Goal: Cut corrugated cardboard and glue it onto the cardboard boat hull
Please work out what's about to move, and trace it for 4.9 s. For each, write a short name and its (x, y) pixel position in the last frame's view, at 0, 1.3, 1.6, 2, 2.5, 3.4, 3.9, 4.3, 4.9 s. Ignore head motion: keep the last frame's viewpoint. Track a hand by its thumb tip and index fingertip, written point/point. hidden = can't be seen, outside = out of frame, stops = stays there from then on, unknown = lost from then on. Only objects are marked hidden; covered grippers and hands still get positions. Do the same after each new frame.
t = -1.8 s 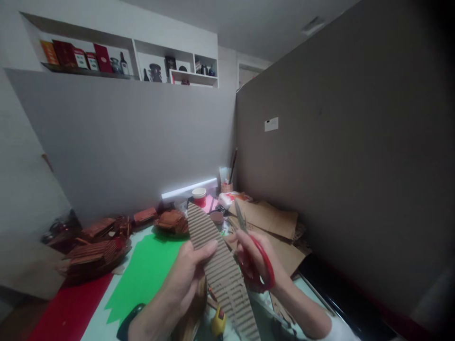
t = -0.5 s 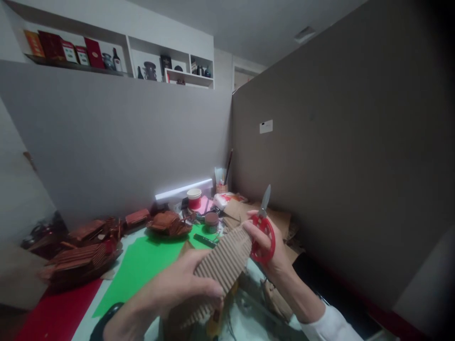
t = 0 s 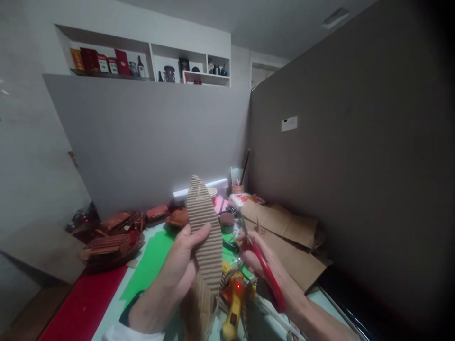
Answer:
leaf-shaped corrugated cardboard piece: (205, 239) (206, 234) (211, 236) (215, 241) (212, 240) (216, 250) (222, 258) (227, 267) (229, 274)
red-handled scissors: (259, 258) (250, 289) (249, 287) (252, 283) (252, 285) (252, 288) stops
left hand: (213, 225)/(213, 217) (214, 226)/(212, 218) (221, 232)/(220, 224) (215, 228)/(216, 223) (218, 229)/(217, 225) (218, 232)/(217, 227) (225, 239)/(225, 234) (221, 231)/(221, 227) (224, 233)/(222, 226)
right hand: (242, 249)/(240, 245) (230, 272)/(233, 285) (229, 272)/(234, 276) (230, 273)/(236, 285) (230, 275)/(235, 283) (226, 278)/(241, 283) (227, 275)/(240, 283) stops

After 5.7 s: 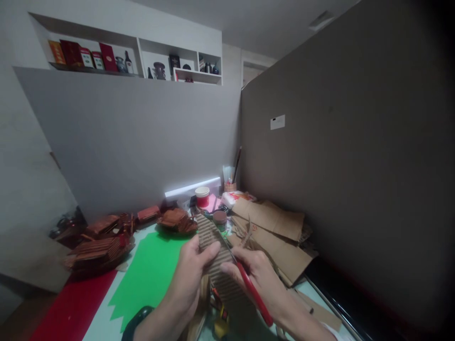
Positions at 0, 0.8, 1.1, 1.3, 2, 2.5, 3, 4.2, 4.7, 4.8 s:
leaf-shaped corrugated cardboard piece: (227, 278) (222, 290) (222, 289) (218, 275) (196, 290) (194, 303) (202, 278) (228, 312) stops
red-handled scissors: (245, 278) (248, 268) (249, 271) (254, 265) (260, 255) (269, 253) stops
brown cardboard boat hull: (199, 308) (199, 308) (199, 308) (199, 308) (199, 308) (186, 299) (195, 291) (224, 299) stops
left hand: (224, 242)/(223, 237) (225, 249)/(225, 240) (228, 254)/(227, 244) (222, 246)/(220, 237) (197, 232)/(199, 232) (202, 247)/(203, 247) (205, 253)/(208, 246) (229, 274)/(235, 262) (232, 267)/(235, 249) (233, 267)/(235, 249)
right hand: (219, 264)/(236, 275) (223, 259)/(242, 279) (223, 260)/(244, 280) (228, 252)/(245, 271) (243, 249)/(238, 245) outside (224, 282)/(211, 285) (226, 264)/(219, 252) (230, 259)/(226, 260) (229, 258)/(227, 261)

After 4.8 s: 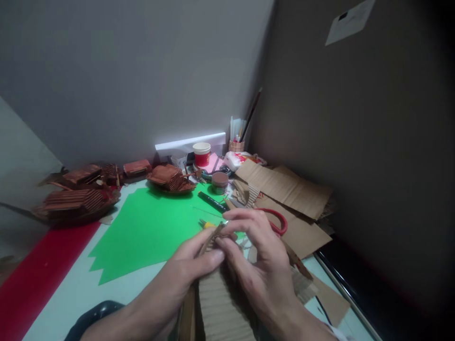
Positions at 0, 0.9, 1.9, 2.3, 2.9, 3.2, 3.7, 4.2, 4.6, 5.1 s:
leaf-shaped corrugated cardboard piece: (219, 305) (215, 313) (201, 294) (176, 247) (177, 249) (178, 255) (182, 257) (181, 256) (181, 252) (181, 250)
brown cardboard boat hull: (212, 311) (228, 318) hidden (123, 296) (158, 271) (158, 276) (164, 276) (162, 274) (164, 268) (163, 266)
left hand: (231, 247)/(235, 220) (228, 240)/(239, 227) (195, 204)/(198, 209) (170, 190)/(168, 197) (178, 195)/(181, 203) (185, 203)/(188, 203) (186, 204)/(189, 203) (186, 201)/(187, 196) (183, 200)/(184, 197) (177, 197)/(179, 194)
right hand: (227, 233)/(223, 238) (221, 237)/(228, 217) (237, 236)/(219, 219) (218, 283)/(179, 279) (195, 315)/(186, 312) (182, 324)/(165, 303) (186, 322)/(173, 306) (180, 321)/(180, 312) (181, 314)/(182, 309) (181, 308)/(181, 300)

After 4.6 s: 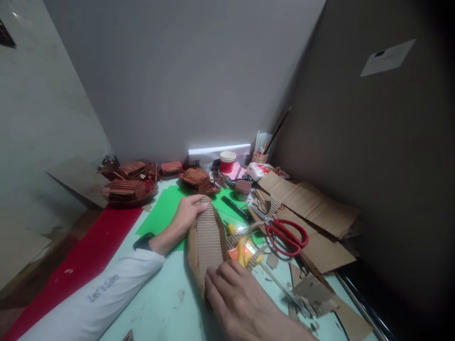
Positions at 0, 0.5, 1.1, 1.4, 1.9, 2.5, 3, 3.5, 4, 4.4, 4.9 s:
leaf-shaped corrugated cardboard piece: (208, 244) (209, 242) (219, 206) (234, 203) (262, 229) (268, 254) (248, 278) (246, 283) (246, 283) (246, 283) (245, 279)
brown cardboard boat hull: (207, 248) (206, 246) (219, 211) (234, 208) (261, 231) (271, 257) (251, 281) (249, 286) (250, 286) (250, 286) (249, 282)
left hand: (211, 200)/(211, 198) (207, 197)/(207, 195) (192, 182)/(191, 182) (207, 192)/(202, 184) (230, 246)/(229, 226) (262, 294)/(266, 242) (258, 244)/(253, 215) (259, 245)/(255, 215) (257, 246)/(257, 218) (255, 245)/(259, 222) (252, 240)/(254, 219)
right hand: (209, 294)/(209, 291) (209, 289)/(208, 283) (257, 227)/(247, 221) (277, 213)/(265, 207) (304, 206)/(306, 194) (298, 204)/(292, 194) (261, 227)/(256, 209) (250, 235)/(255, 211) (254, 233)/(254, 206) (253, 234)/(258, 212) (260, 231)/(255, 220)

